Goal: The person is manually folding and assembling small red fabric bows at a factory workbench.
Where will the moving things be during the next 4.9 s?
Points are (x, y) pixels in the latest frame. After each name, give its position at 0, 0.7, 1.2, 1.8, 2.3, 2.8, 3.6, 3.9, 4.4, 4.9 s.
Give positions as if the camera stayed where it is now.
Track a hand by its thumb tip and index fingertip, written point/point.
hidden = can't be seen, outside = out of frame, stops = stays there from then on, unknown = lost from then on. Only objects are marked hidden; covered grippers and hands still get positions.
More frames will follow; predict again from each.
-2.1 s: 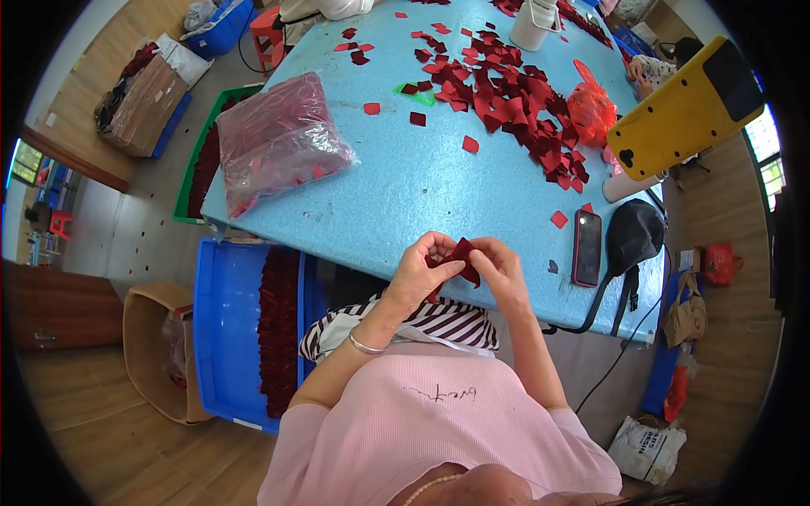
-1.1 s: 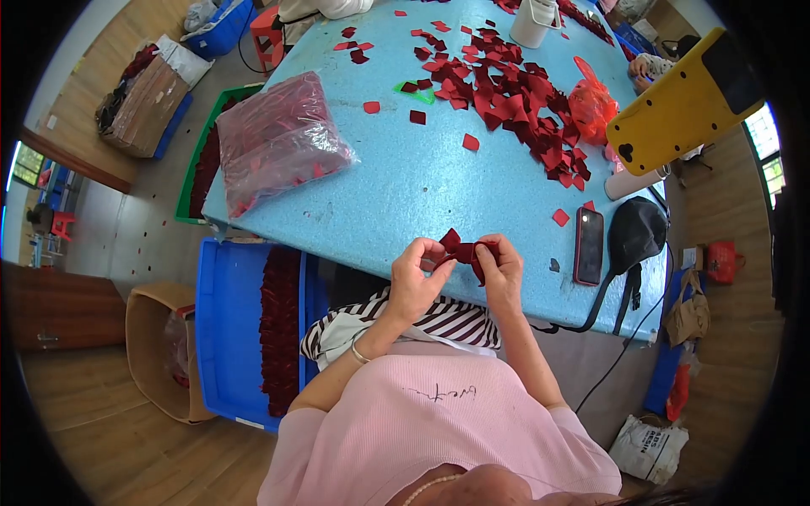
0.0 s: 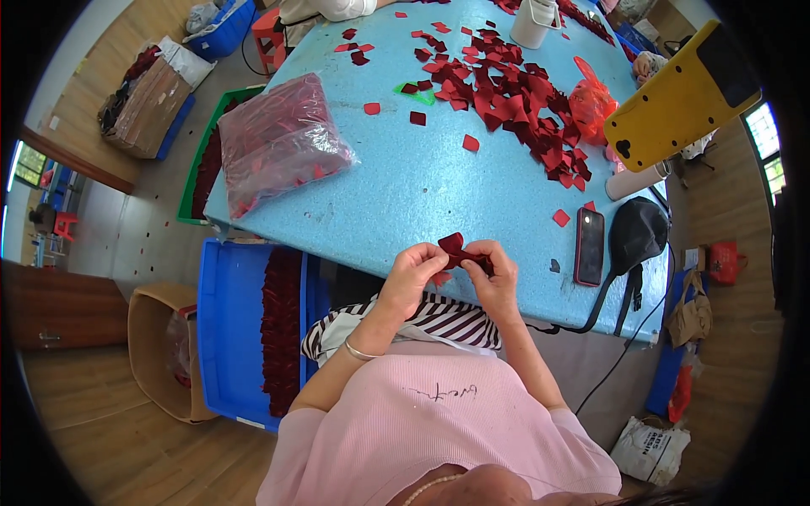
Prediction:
dark red velvet bow: (461, 256) (442, 258) (441, 256) (442, 241) (450, 252) (457, 245) (458, 237) (457, 238) (464, 237) (469, 238)
left hand: (444, 256)/(446, 260) (448, 271)/(447, 256) (444, 271)/(446, 253) (432, 243)/(432, 228) (450, 259)/(449, 245) (456, 251)/(451, 241) (458, 238)/(452, 232) (458, 242)/(450, 232) (465, 245)/(454, 231) (468, 242)/(458, 232)
right hand: (468, 258)/(471, 250) (450, 257)/(454, 251) (450, 240)/(456, 234) (463, 240)/(463, 239) (471, 248)/(469, 236) (474, 244)/(468, 234) (469, 251)/(466, 243) (471, 254)/(470, 247) (474, 250)/(474, 242) (480, 249)/(484, 243)

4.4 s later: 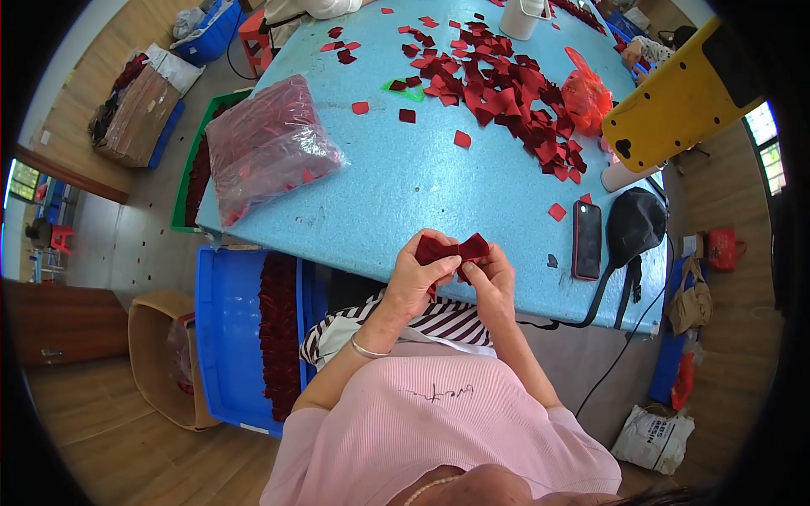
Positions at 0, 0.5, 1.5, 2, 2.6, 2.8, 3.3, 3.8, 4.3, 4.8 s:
dark red velvet bow: (456, 250) (461, 252) (463, 252) (452, 266) (455, 249) (467, 256) (473, 253) (477, 251) (482, 253) (477, 264)
left hand: (456, 259)/(445, 245) (460, 257)/(449, 246) (463, 262)/(457, 249) (465, 282)/(468, 266) (455, 256)/(455, 250) (467, 263)/(465, 257) (478, 262)/(470, 252) (486, 262)/(473, 249) (478, 260)/(475, 247) (450, 270)/(457, 254)
right hand: (467, 263)/(467, 254) (473, 262)/(477, 256) (478, 260)/(482, 242) (453, 257)/(461, 250) (485, 267)/(482, 244) (486, 264)/(485, 248) (492, 257)/(489, 241) (495, 249)/(492, 240) (499, 243)/(492, 246) (496, 249)/(488, 260)

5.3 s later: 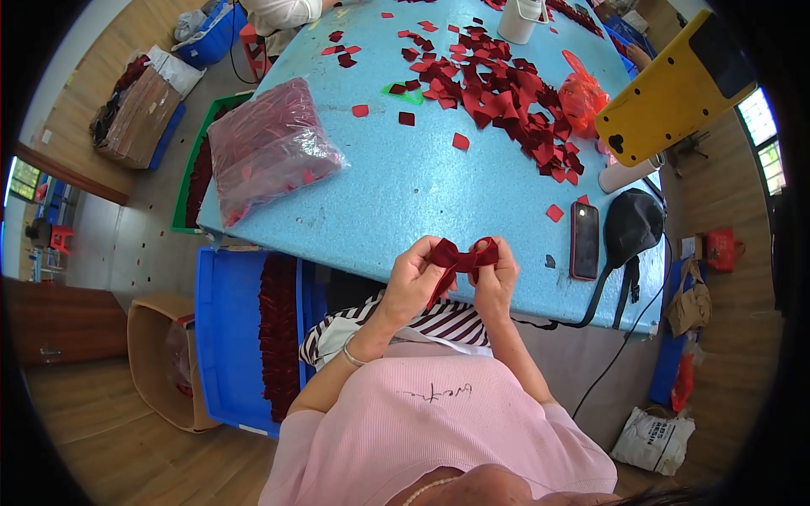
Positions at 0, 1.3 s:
dark red velvet bow: (464, 261) (440, 240)
left hand: (448, 257)/(453, 255) (421, 228)/(429, 232)
right hand: (481, 245)/(475, 253) (455, 237)/(454, 235)

